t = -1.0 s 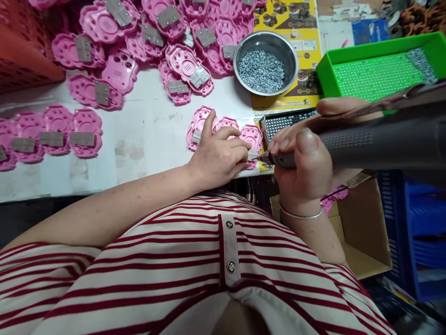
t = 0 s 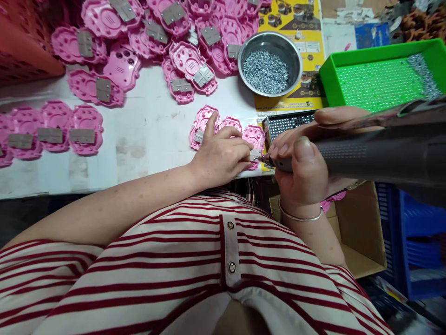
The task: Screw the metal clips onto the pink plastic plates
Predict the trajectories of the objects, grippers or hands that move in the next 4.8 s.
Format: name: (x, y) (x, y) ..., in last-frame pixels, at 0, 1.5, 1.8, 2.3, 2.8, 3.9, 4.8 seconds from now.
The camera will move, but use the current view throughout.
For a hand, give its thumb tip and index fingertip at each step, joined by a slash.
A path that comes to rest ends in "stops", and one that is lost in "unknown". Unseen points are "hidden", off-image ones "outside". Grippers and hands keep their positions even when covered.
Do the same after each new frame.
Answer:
dark grey electric screwdriver: (359, 156) (362, 136) (362, 131) (368, 144) hidden (352, 145) (402, 148)
left hand: (252, 158)/(244, 162) (251, 158)/(245, 160) (251, 157)/(245, 160) (258, 168)/(247, 163) (258, 170)/(247, 164) (250, 162)/(250, 150) (251, 167)/(248, 151)
right hand: (292, 149)/(321, 109) (302, 129)/(326, 95) (294, 136)/(310, 104) unknown

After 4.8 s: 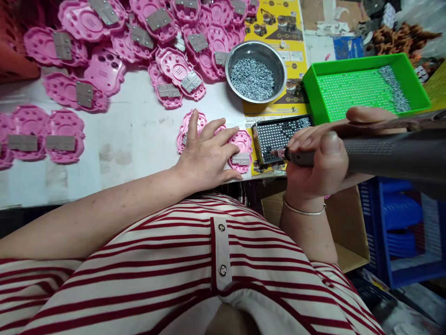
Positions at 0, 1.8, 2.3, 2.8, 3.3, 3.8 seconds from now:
dark grey electric screwdriver: (369, 154) hidden hidden (319, 130) (325, 133) (349, 162)
left hand: (241, 170)/(238, 154) (247, 167)/(244, 169) (239, 162)/(235, 166) (237, 160)/(235, 163) (238, 161)/(234, 163) (222, 156)/(217, 160)

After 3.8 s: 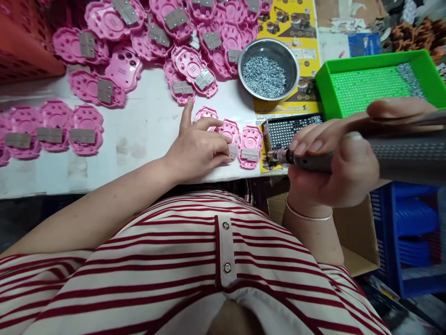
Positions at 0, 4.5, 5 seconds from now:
dark grey electric screwdriver: (369, 158) (337, 123) (337, 128)
left hand: (232, 154)/(227, 158) (240, 146)/(243, 140) (239, 150)/(240, 151)
right hand: (339, 134)/(372, 105) (301, 121)/(311, 67) unknown

